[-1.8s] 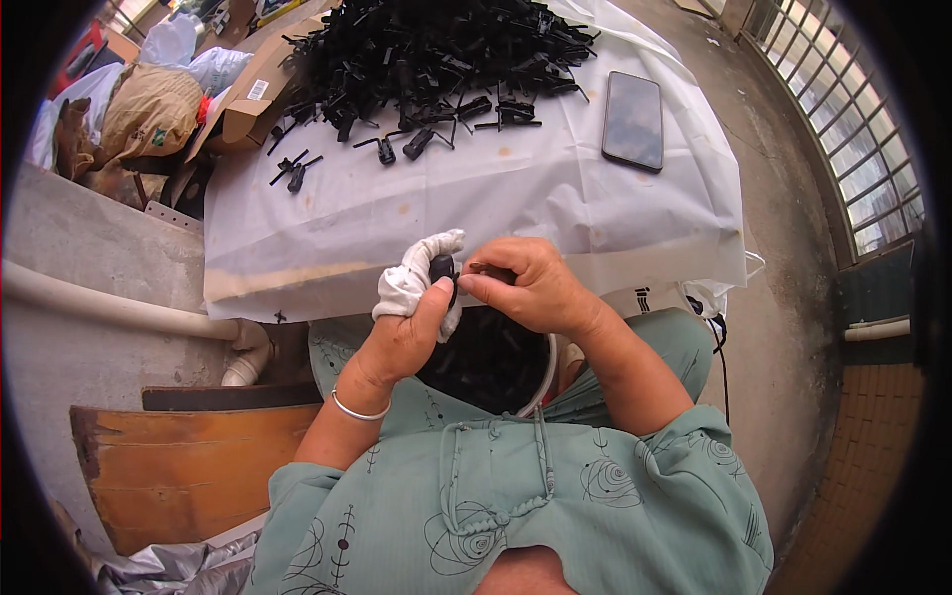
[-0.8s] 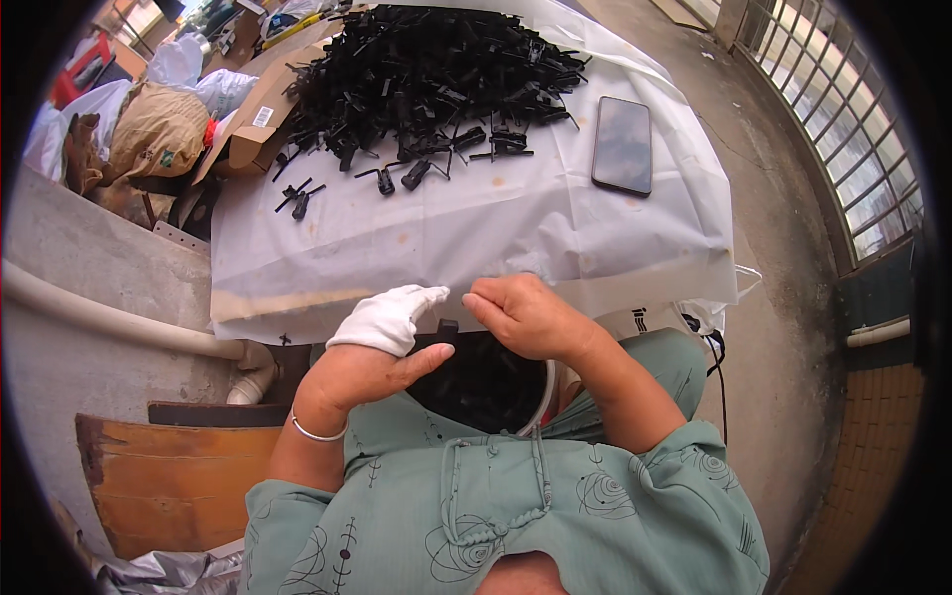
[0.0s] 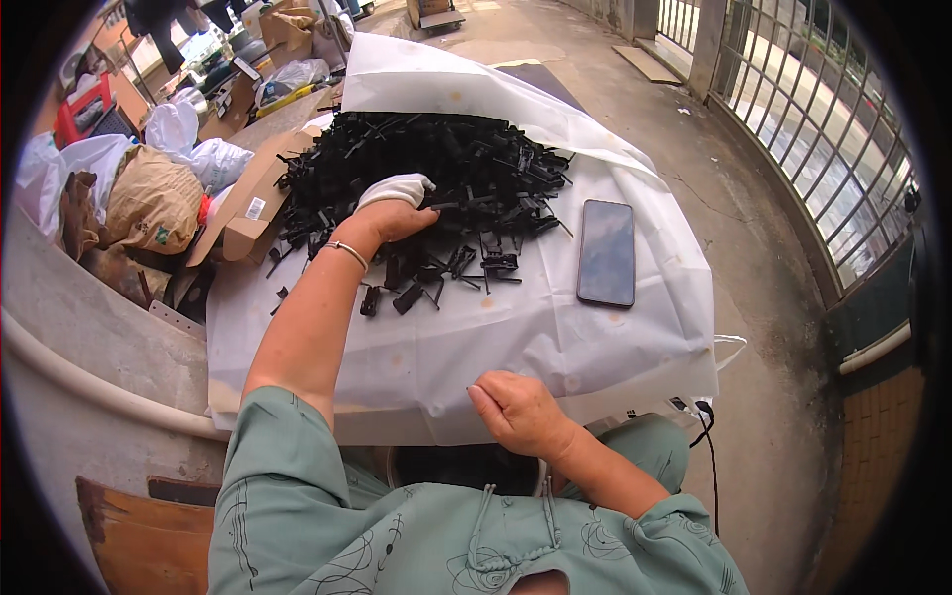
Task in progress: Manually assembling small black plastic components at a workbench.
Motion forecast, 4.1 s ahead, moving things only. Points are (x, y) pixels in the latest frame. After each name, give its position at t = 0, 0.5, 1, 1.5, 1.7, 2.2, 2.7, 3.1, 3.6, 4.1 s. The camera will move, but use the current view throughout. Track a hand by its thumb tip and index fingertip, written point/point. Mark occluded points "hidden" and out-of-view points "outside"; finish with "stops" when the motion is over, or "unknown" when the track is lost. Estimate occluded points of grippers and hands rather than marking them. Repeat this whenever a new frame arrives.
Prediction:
thin metal hand tool: hidden hidden (502, 314) (507, 316) (488, 362) (482, 398) (476, 435) (476, 428) (475, 420) (474, 412)
bunch of black plastic parts: (434, 208) (447, 291) (441, 305) stops
black plastic component: hidden hidden hidden (398, 340) (413, 373) (438, 413) (456, 415) (449, 409) (447, 411) (425, 398)
left hand: (435, 209)/(425, 187) (430, 312)/(433, 289) (405, 332)/(423, 319) (386, 342)/(393, 325) (398, 369)/(393, 345) (422, 403)/(412, 377) (457, 428)/(457, 401) (455, 426)/(452, 398) (452, 419)/(446, 389) (430, 405)/(427, 372)
right hand: (473, 391)/(488, 398) (482, 368)/(495, 376) (508, 322)/(521, 320) (509, 325)/(516, 316) (470, 364)/(470, 348) (458, 434)/(452, 430) (454, 439)/(462, 432) (464, 412)/(474, 417) (455, 406)/(464, 420) (468, 416)/(464, 406)

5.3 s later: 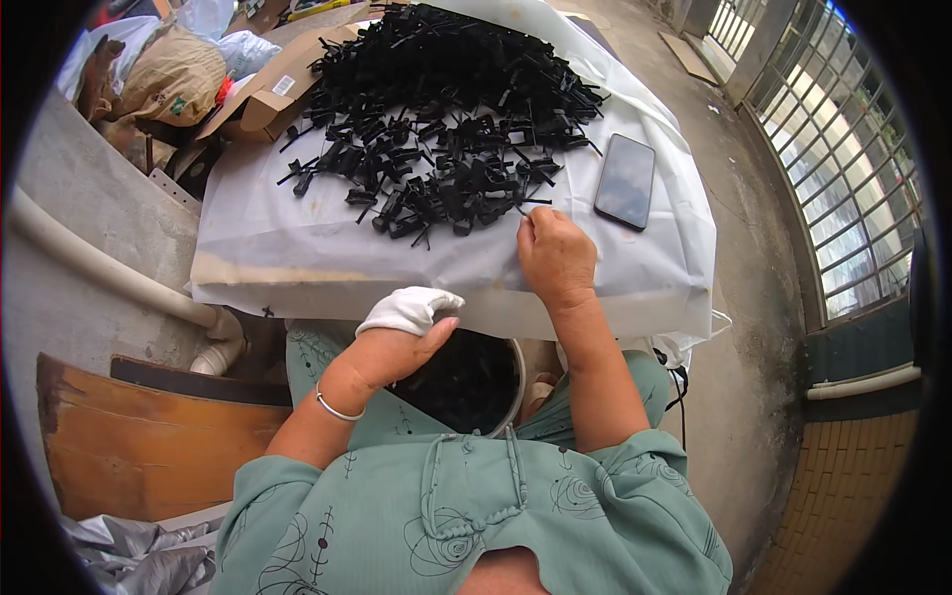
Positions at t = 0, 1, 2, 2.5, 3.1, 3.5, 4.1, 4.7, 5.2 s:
thin metal hand tool: (524, 214) hidden (475, 302) (485, 304) hidden hidden hidden hidden (485, 231)
black plastic component: hidden (461, 292) (433, 277) (433, 292) (436, 296) (419, 297) (410, 293) (411, 296) hidden
left hand: (452, 327)/(457, 299) (460, 304)/(462, 273) (431, 278)/(440, 246) (429, 297)/(446, 268) (445, 310)/(453, 285) (427, 312)/(434, 282) (417, 307)/(424, 277) (416, 314)/(424, 283) (416, 280)/(426, 265)
right hand: (525, 219)/(535, 223) (468, 295)/(475, 309) (471, 306)/(468, 297) (464, 313)/(467, 307) (456, 300)/(466, 311) (431, 294)/(444, 308) (421, 292)/(433, 311) (420, 296)/(429, 316) (488, 231)/(491, 226)

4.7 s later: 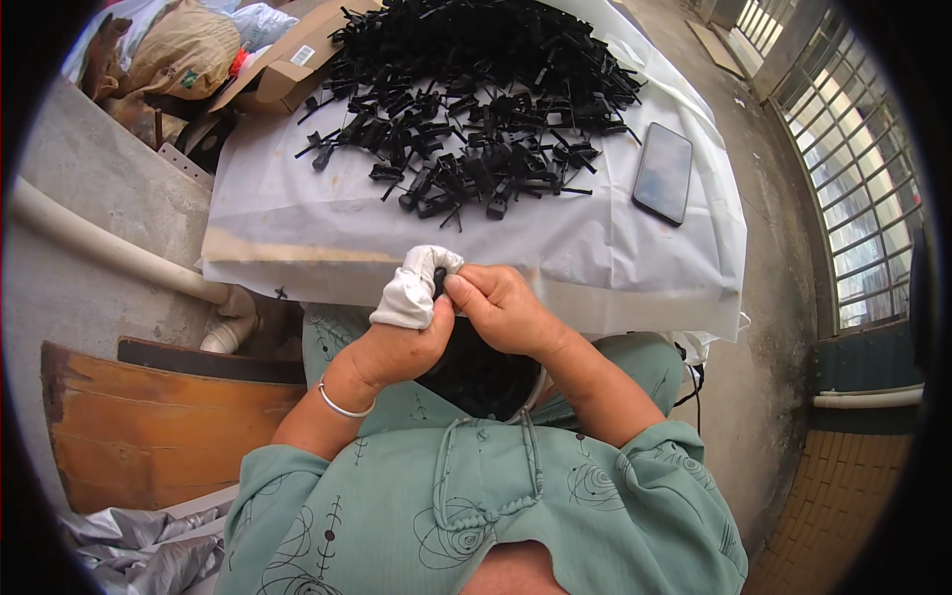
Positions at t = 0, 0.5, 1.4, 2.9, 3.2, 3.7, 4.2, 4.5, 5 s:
black plastic component: (495, 204) (495, 204) (482, 251) (464, 264) hidden hidden hidden hidden hidden
black plastic component: hidden hidden hidden hidden hidden (499, 244) (483, 307) (445, 291) (389, 295)
left hand: (445, 299)/(455, 267) (445, 263)/(456, 247) (485, 271)/(485, 246) (467, 281)/(477, 253) (472, 297)/(472, 273) (471, 242)/(503, 213) (485, 317)/(485, 291) (441, 278)/(445, 268) (392, 310)/(391, 279)
right hand: (450, 280)/(457, 301) (522, 214)/(525, 209) (494, 259)/(500, 271) (476, 270)/(484, 283) (491, 206)/(511, 192) (509, 248)/(514, 234) (492, 298)/(497, 304) (439, 335)/(436, 322) (407, 284)/(421, 293)

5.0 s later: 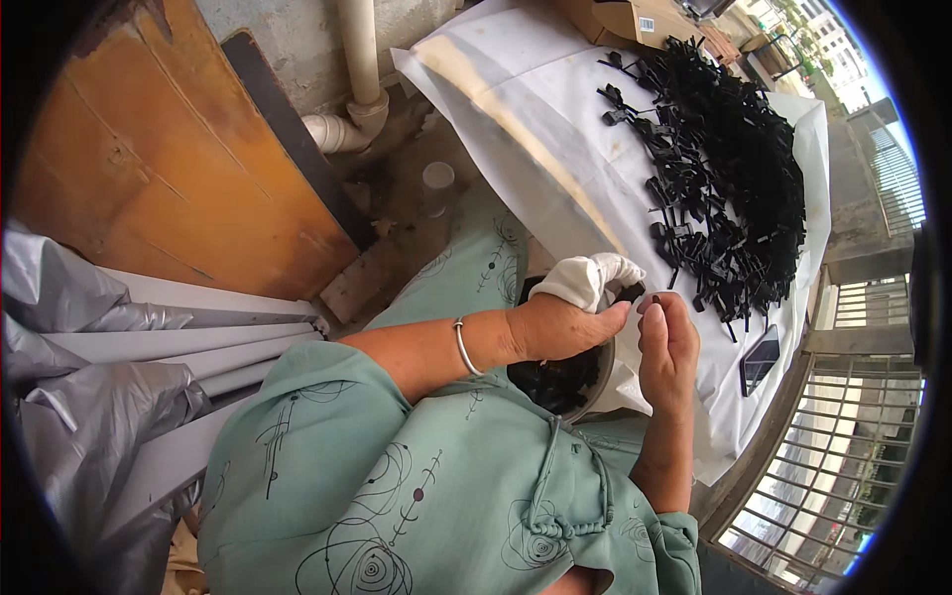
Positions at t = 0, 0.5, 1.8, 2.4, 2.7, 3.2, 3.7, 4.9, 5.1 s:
thin metal hand tool: hidden hidden hidden hidden (678, 353) (683, 341) hidden hidden (678, 284)
black plastic component: (629, 295) (606, 286) (653, 344) hidden hidden hidden hidden hidden hidden
black plastic component: (704, 300) (704, 300) (704, 300) (697, 312) (668, 340) (672, 347) (661, 326) (650, 318) (640, 317)
left hand: (628, 310)/(637, 284) (610, 301)/(621, 266) (650, 355)/(665, 336) (649, 320)/(656, 315) (674, 309)/(674, 329) (670, 345)/(676, 328) (653, 336)/(669, 313) (646, 328)/(663, 314) (639, 312)/(651, 287)
right hand: (650, 303)/(644, 314) (620, 284)/(610, 302) (673, 345)/(658, 353) (691, 311)/(693, 321) (669, 353)/(686, 335) (678, 334)/(679, 339) (668, 330)/(655, 342) (651, 324)/(642, 331) (680, 289)/(682, 291)

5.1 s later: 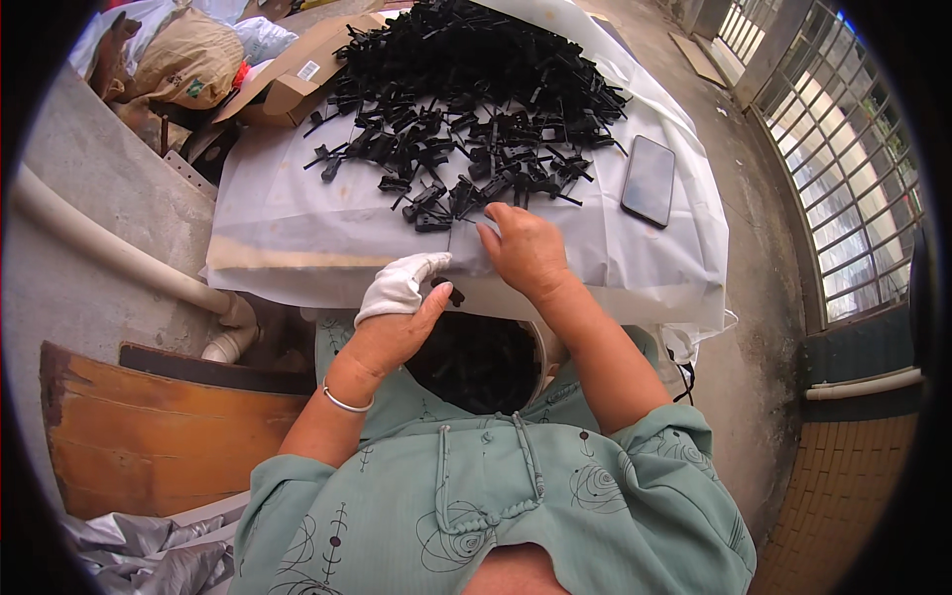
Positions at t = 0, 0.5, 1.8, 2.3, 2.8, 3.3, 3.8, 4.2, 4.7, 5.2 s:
thin metal hand tool: (479, 223) (484, 269) (484, 284) hidden hidden hidden hidden hidden (497, 273) hidden
black plastic component: (463, 196) (464, 244) (437, 265) (451, 279) (448, 281) (447, 291) hidden hidden hidden hidden
black plastic component: hidden hidden (465, 202) (465, 202) (465, 202) (465, 202) (487, 203) (460, 283) (478, 274) (464, 286)
left hand: (446, 288)/(442, 258) (465, 257)/(461, 235) (445, 272)/(448, 241) (463, 288)/(470, 270) (458, 293)/(465, 270) (448, 301)/(467, 266) (451, 288)/(458, 270) (445, 266)/(458, 265) (472, 286)/(478, 266) (465, 296)/(464, 270)
right hand: (482, 225)/(491, 222) (476, 270)/(483, 265) (483, 289)/(484, 277) (473, 283)/(479, 292) (481, 260)/(492, 271) (502, 217)/(511, 217) (510, 202)/(502, 185) (482, 279)/(460, 259) (463, 289)/(481, 273) (472, 287)/(483, 300)

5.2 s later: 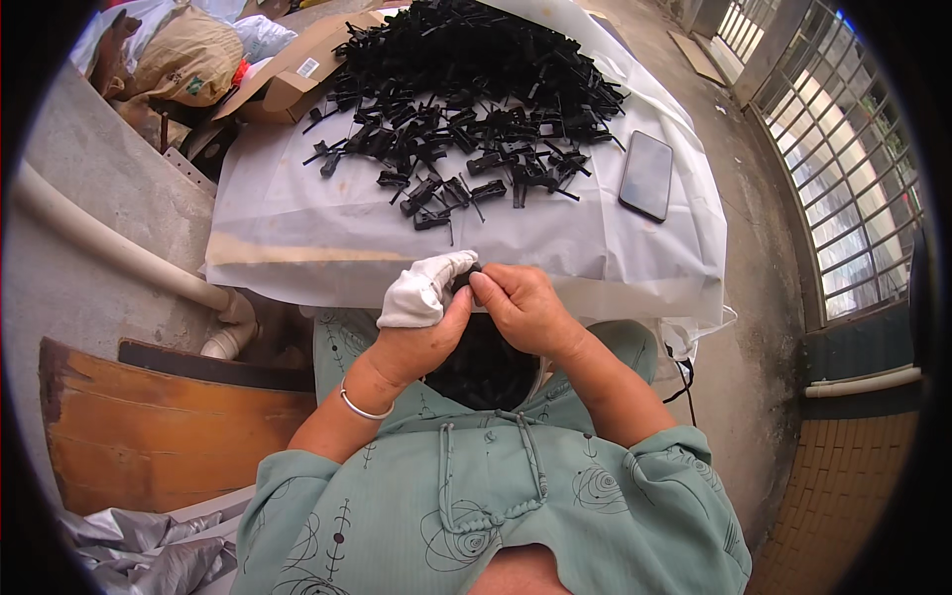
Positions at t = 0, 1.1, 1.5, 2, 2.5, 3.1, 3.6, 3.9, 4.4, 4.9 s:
thin metal hand tool: hidden hidden hidden (494, 226) (496, 239) (498, 257) (493, 270) (490, 278) (485, 290) hidden
black plastic component: (488, 190) (488, 190) (488, 190) (477, 211) (471, 239) (474, 280) (460, 284) (459, 285) (450, 284) (455, 293)
left hand: (465, 290)/(463, 264) (458, 293)/(469, 273) (454, 299)/(458, 268) (455, 253)/(454, 219) (470, 247)/(465, 226) (473, 279)/(480, 258) (464, 297)/(461, 270) (465, 293)/(460, 258) (455, 299)/(465, 266) (454, 302)/(467, 283)
right hand: (472, 280)/(483, 294) (466, 286)/(473, 296) (468, 256)/(481, 259) (502, 235)/(510, 236) (489, 267)/(492, 261) (478, 258)/(493, 258) (468, 285)/(476, 301) (467, 282)/(468, 303) (471, 302)/(477, 296) (463, 300)/(470, 311)

